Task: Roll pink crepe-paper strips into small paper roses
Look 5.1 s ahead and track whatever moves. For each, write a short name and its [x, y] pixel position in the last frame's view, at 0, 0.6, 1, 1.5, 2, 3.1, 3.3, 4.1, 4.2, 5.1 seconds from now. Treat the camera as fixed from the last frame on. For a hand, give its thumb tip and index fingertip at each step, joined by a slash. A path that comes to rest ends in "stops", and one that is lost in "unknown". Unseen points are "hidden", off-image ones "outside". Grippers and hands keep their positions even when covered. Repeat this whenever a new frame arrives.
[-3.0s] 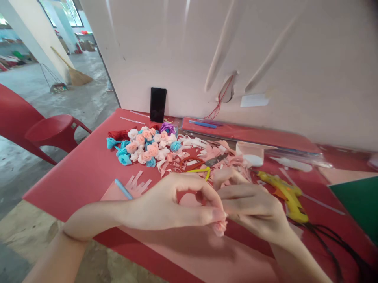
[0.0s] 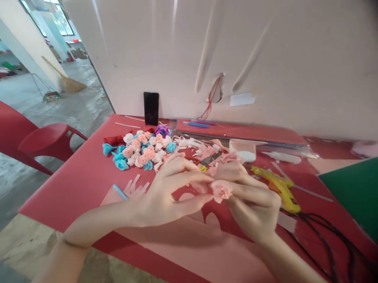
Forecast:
pink crepe-paper rose: [221, 191] [209, 188] [207, 190] [206, 204] [216, 200] [211, 196] [213, 198] [215, 209] stops
left hand: [209, 190]/[215, 186] [210, 187]/[208, 195] [205, 195]/[208, 195] [205, 211]/[200, 211] [208, 205]/[219, 199] [212, 203]/[216, 197] [213, 208]/[220, 201] [220, 211]/[221, 209] [220, 211]/[221, 211] [219, 207]/[213, 208]
right hand: [218, 187]/[206, 191] [206, 192]/[197, 195] [211, 197]/[201, 208] [210, 215]/[199, 220] [218, 201]/[217, 217] [215, 199]/[209, 209] [213, 200]/[211, 218] [216, 198]/[199, 205] [215, 201]/[197, 205] [214, 197]/[201, 205]

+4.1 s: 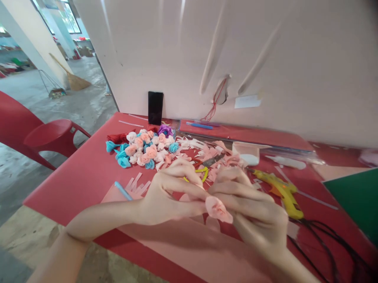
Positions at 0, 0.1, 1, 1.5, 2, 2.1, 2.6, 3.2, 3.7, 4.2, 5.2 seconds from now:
pink crepe-paper rose: [218, 209] [219, 210] [219, 211] [219, 216] [230, 202] [223, 203] [219, 205] [216, 195] [218, 200] [223, 215] [214, 198]
pink crepe-paper petal: hidden hidden hidden hidden [196, 170] [198, 172] [223, 186] [217, 184] [217, 184] [221, 197] hidden
left hand: [223, 211]/[224, 209] [223, 211]/[224, 211] [222, 207]/[215, 208] [218, 217]/[213, 215] [203, 178]/[210, 157] [203, 178]/[205, 157] [210, 189]/[215, 191] [208, 190]/[228, 195] [214, 195]/[237, 195] [217, 213]/[244, 204] [214, 197]/[226, 191]
right hand: [218, 199]/[202, 205] [218, 201]/[200, 205] [216, 197]/[204, 205] [218, 208]/[209, 211] [221, 192]/[215, 205] [219, 191]/[210, 204] [217, 191]/[204, 199] [211, 185]/[204, 197] [215, 188]/[205, 197] [220, 193]/[207, 205] [212, 189]/[207, 191]

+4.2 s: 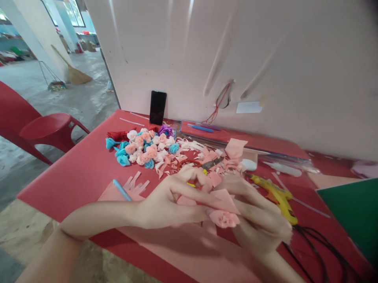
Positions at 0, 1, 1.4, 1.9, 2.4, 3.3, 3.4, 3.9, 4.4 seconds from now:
pink crepe-paper rose: [224, 219] [215, 200] [213, 178] [214, 182] [210, 180] [212, 182] [212, 181] [213, 184] [211, 191]
left hand: [219, 216]/[248, 209] [216, 200]/[230, 194] [212, 190]/[219, 181] [215, 188]/[206, 188] [210, 186]/[194, 179] [207, 188]/[195, 180] [206, 183]/[195, 178] [213, 190]/[191, 175] [213, 195]/[192, 177]
right hand: [222, 197]/[208, 208] [213, 192]/[208, 193] [210, 186]/[207, 188] [210, 188]/[211, 191] [206, 188]/[204, 192] [206, 189]/[205, 190] [207, 188]/[206, 188] [207, 194]/[210, 193] [205, 199]/[206, 200]

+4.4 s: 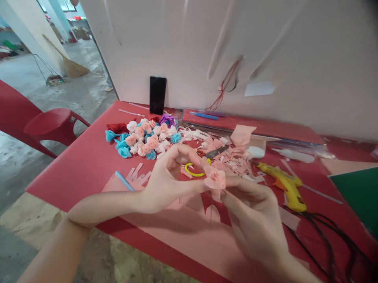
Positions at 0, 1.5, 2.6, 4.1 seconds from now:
pink crepe-paper rose: [216, 180] [198, 200] [199, 199] [217, 201]
left hand: [217, 185]/[194, 166] [203, 202]/[237, 189] [199, 202]/[232, 204] [222, 197]/[218, 204]
right hand: [209, 189]/[209, 190] [225, 202]/[212, 211] [230, 204]/[213, 214] [222, 195]/[221, 213]

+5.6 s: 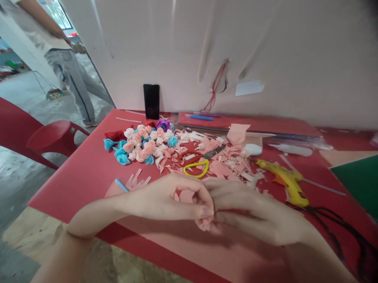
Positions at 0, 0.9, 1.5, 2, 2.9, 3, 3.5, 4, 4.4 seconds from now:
pink crepe-paper rose: [204, 220] [223, 213] [215, 211] [211, 214] [211, 201] [211, 202] [211, 203] [215, 189] [215, 178]
left hand: [212, 212]/[208, 222] [211, 192]/[219, 204] [210, 204]/[207, 211] [215, 212]/[212, 219] [218, 204]/[218, 205] [216, 205]/[220, 208] [215, 208]/[222, 210] [202, 171]/[206, 180] [216, 212]/[216, 206]
right hand: [212, 218]/[203, 233] [228, 208]/[214, 222] [222, 208]/[208, 220] [218, 212]/[210, 225] [220, 199]/[213, 214] [220, 200]/[213, 215] [219, 202]/[214, 215] [216, 185]/[214, 196] [218, 177]/[219, 189]

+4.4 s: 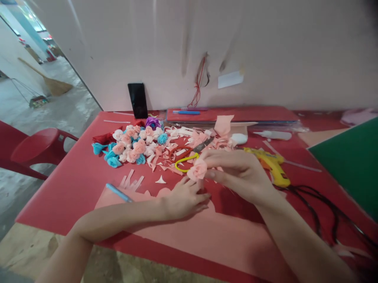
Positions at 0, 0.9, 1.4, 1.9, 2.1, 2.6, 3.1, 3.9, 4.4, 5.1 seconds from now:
pink crepe-paper rose: [198, 170] [199, 162] [199, 162] [198, 162] [198, 162] [197, 163] [216, 155] [197, 173] [191, 178] [203, 197]
pink crepe-paper petal: hidden hidden hidden hidden hidden hidden [197, 172] [181, 159] [179, 162] [178, 170]
left hand: [209, 203]/[209, 197] [210, 206]/[211, 205] [211, 209]/[210, 207] [211, 210]/[208, 210] [210, 210]/[209, 210] [207, 203]/[206, 204] [187, 164]/[190, 168] [191, 175]/[198, 179] [193, 186]/[193, 184] [192, 187]/[197, 195]
right hand: [200, 169]/[202, 180] [202, 165]/[204, 177] [202, 165]/[208, 181] [202, 165]/[205, 180] [203, 165]/[206, 181] [202, 166]/[204, 180] [210, 157]/[206, 165] [193, 180]/[188, 186] [189, 187]/[192, 204] [199, 187]/[188, 196]

